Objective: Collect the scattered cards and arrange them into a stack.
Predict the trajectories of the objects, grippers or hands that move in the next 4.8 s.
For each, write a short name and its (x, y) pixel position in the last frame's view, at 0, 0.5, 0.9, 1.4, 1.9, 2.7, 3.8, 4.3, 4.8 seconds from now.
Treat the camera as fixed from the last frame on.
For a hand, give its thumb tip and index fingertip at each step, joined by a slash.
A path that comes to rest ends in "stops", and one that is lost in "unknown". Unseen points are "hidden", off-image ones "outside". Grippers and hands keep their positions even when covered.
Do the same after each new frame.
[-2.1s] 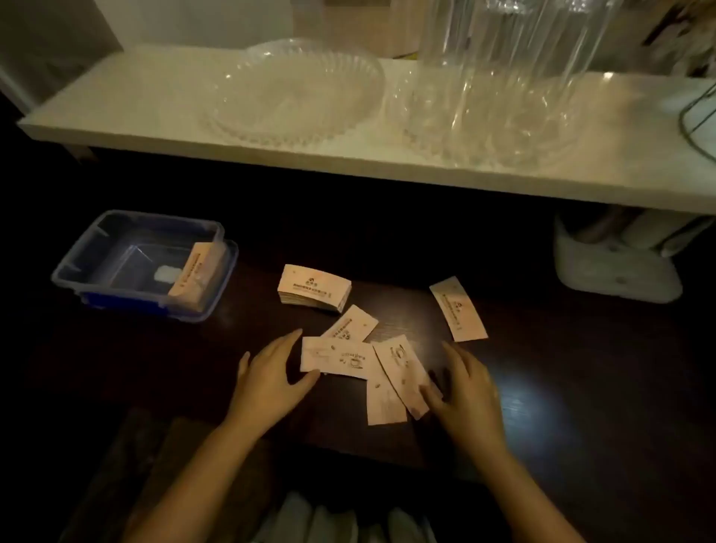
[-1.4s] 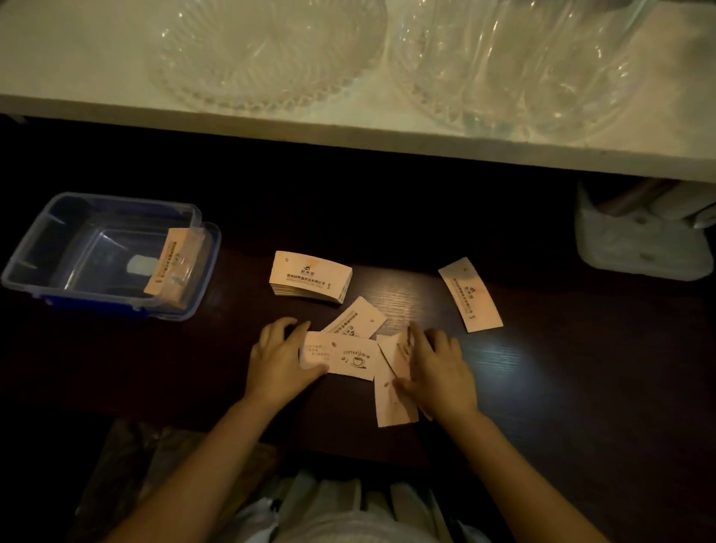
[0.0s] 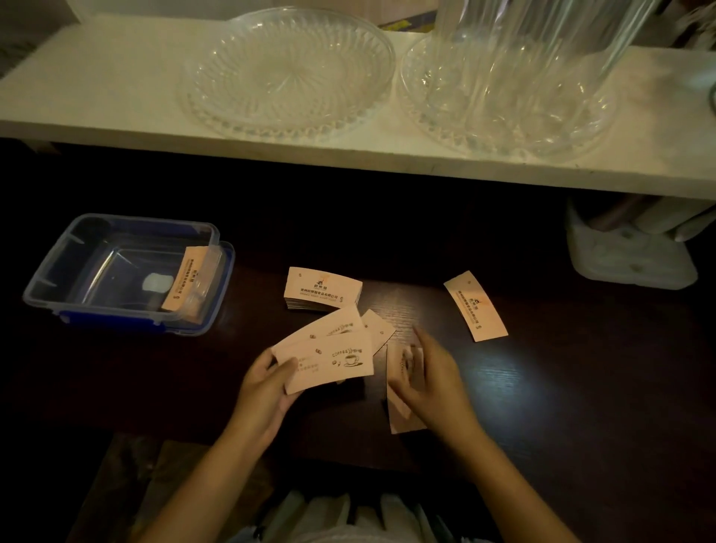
tan printed card: (313, 336) (301, 340) (323, 329) (273, 339) (282, 334) (323, 330) (337, 321) (314, 326) (309, 325)
tan printed card: (329, 359) (313, 364) (337, 340) (286, 349) (296, 341) (332, 349) hidden hidden hidden
tan printed card: (403, 392) (411, 393) (355, 371) (295, 378) (305, 371) (349, 376) (374, 377) (355, 371) (351, 368)
tan printed card: (374, 331) (374, 331) (374, 331) (351, 343) (411, 331) (413, 357) (366, 349) (344, 348) (338, 345)
tan printed card: (477, 307) (477, 307) (477, 307) (477, 307) (477, 307) (477, 307) (477, 307) (454, 310) (410, 332)
left hand: (297, 358)/(300, 343) (282, 365)/(283, 349) (308, 356)/(310, 339) (266, 372)/(255, 351) (270, 366)/(272, 348) (316, 364)/(316, 347) (328, 366)/(325, 342) (308, 369)/(304, 347) (309, 366)/(303, 346)
right hand: (388, 376)/(411, 324) (411, 387)/(419, 339) (378, 368)/(386, 366) (336, 382)/(363, 316) (444, 339)/(436, 339) (388, 317)/(379, 294) (438, 329)/(472, 291) (467, 331)/(475, 324) (412, 358)/(448, 288)

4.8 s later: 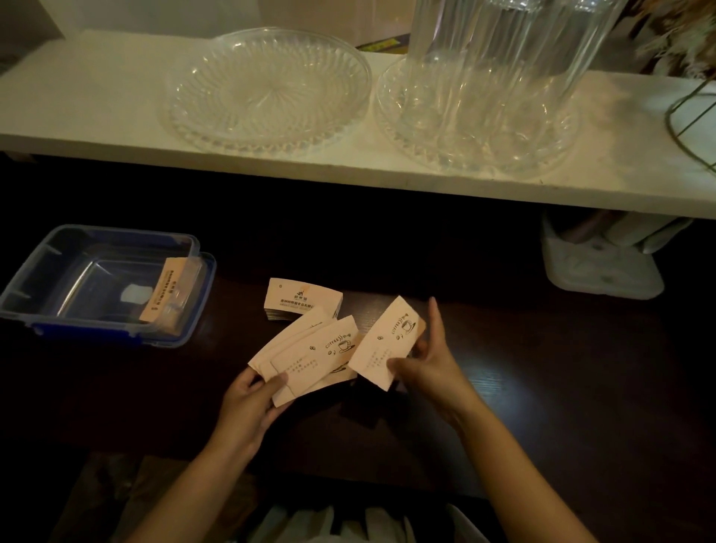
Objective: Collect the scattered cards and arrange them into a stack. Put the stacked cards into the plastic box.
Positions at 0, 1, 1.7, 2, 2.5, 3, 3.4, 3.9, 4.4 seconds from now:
tan printed card: (387, 341) (317, 375) hidden hidden hidden hidden hidden hidden hidden
left hand: (286, 377)/(281, 357) (294, 380)/(293, 354) (290, 361)/(301, 352) (292, 366)/(308, 360) (314, 355)/(317, 344) (303, 358)/(320, 346) (310, 373)/(326, 374) (286, 370)/(290, 355) (277, 366)/(280, 358)
right hand: (388, 368)/(424, 299) (346, 374)/(341, 324) (344, 379)/(346, 340) (350, 378)/(347, 339) (323, 386)/(326, 369) (324, 409)/(326, 380) (335, 374)/(326, 310) (340, 384)/(338, 369) (346, 387)/(343, 345)

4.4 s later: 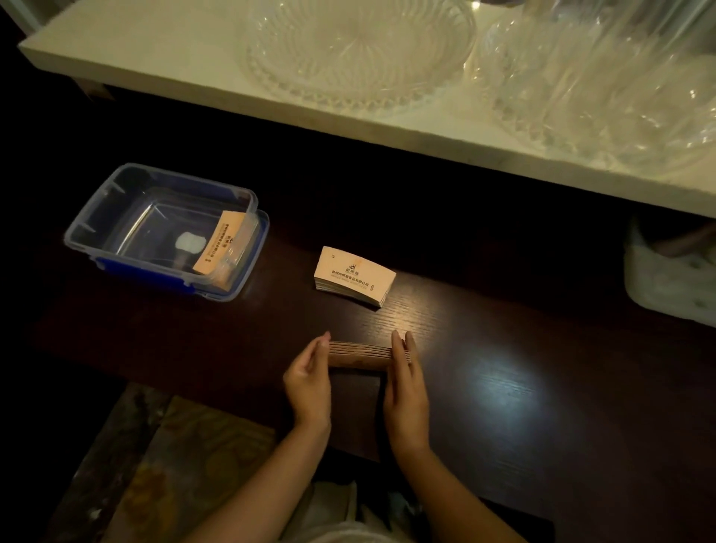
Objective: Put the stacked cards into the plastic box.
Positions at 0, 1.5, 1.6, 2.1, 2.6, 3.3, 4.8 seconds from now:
stack of tan cards: (355, 277) (356, 279) (354, 280) (348, 299) (345, 301) (313, 276) (178, 231)
left hand: (322, 339)/(325, 331) (326, 264)/(328, 266) (325, 267)/(329, 266) (316, 307)/(330, 255) (312, 308)/(323, 255) (269, 248)/(278, 225) (166, 220)/(176, 224)
right hand: (388, 372)/(395, 330) (375, 282)/(383, 279) (373, 286)/(381, 283) (365, 320)/(381, 276) (364, 322)/(386, 279) (332, 296)/(345, 274) (165, 245)/(185, 241)

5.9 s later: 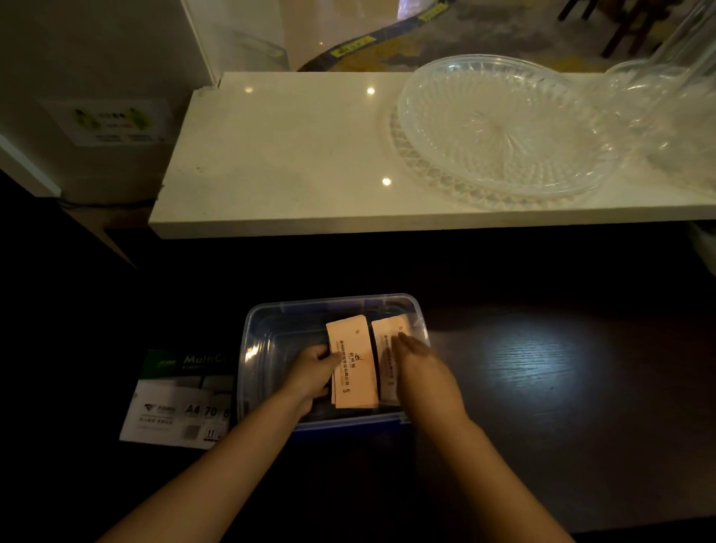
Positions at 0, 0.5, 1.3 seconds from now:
right hand: (396, 367)/(390, 332) (382, 393)/(379, 351) (369, 379)/(374, 373)

